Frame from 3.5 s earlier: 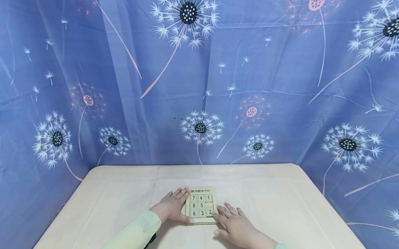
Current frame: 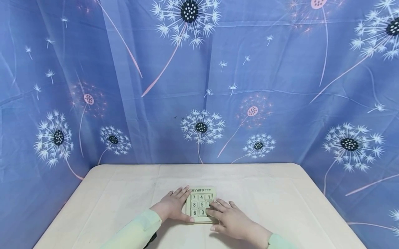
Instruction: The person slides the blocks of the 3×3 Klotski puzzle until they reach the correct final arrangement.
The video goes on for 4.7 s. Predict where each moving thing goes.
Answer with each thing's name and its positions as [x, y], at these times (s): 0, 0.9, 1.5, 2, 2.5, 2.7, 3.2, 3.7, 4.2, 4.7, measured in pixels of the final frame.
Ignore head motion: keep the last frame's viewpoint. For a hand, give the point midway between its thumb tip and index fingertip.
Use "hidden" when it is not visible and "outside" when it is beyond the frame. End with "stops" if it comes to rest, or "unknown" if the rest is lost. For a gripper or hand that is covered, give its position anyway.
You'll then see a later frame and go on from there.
number 3 tile: [203, 212] [203, 212] [204, 212] [205, 212] [207, 213] [209, 213] [211, 213] [211, 212] [211, 213] hidden

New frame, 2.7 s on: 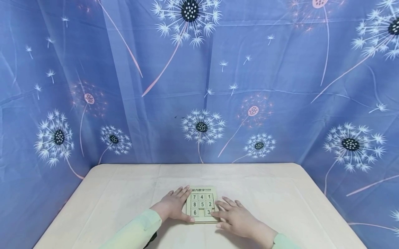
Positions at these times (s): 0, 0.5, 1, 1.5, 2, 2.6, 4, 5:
number 6 tile: [195, 212] [195, 212] [195, 212] [195, 212] [195, 212] [195, 213] [200, 212] [203, 212]
right hand: [215, 220] [217, 220] [218, 220] [212, 213] [204, 217] [201, 221] [206, 220] [210, 220]

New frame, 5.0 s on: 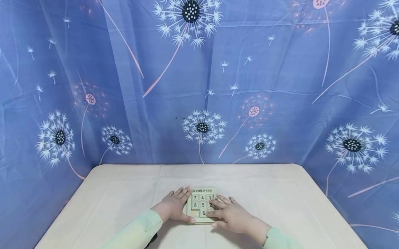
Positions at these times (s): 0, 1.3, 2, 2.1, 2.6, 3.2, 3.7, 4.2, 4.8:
number 8 tile: [195, 205] [195, 205] [195, 205] [195, 206] [196, 207] [196, 210] [196, 212] stops
right hand: [210, 221] [203, 211] [200, 211] [200, 211] [200, 214] [201, 216] [201, 218] [201, 220] [201, 217]

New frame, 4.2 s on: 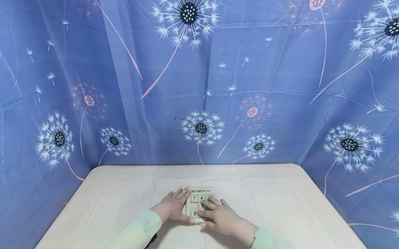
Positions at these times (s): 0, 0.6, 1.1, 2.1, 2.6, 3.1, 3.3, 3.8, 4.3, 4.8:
right hand: [200, 220] [200, 217] [200, 205] [199, 207] [199, 208] [199, 210] unknown

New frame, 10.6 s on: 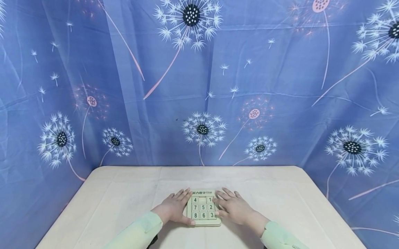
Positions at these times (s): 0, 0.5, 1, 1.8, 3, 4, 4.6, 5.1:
right hand: [216, 206] [214, 206] [212, 206] [209, 206] [209, 207] [214, 215] unknown

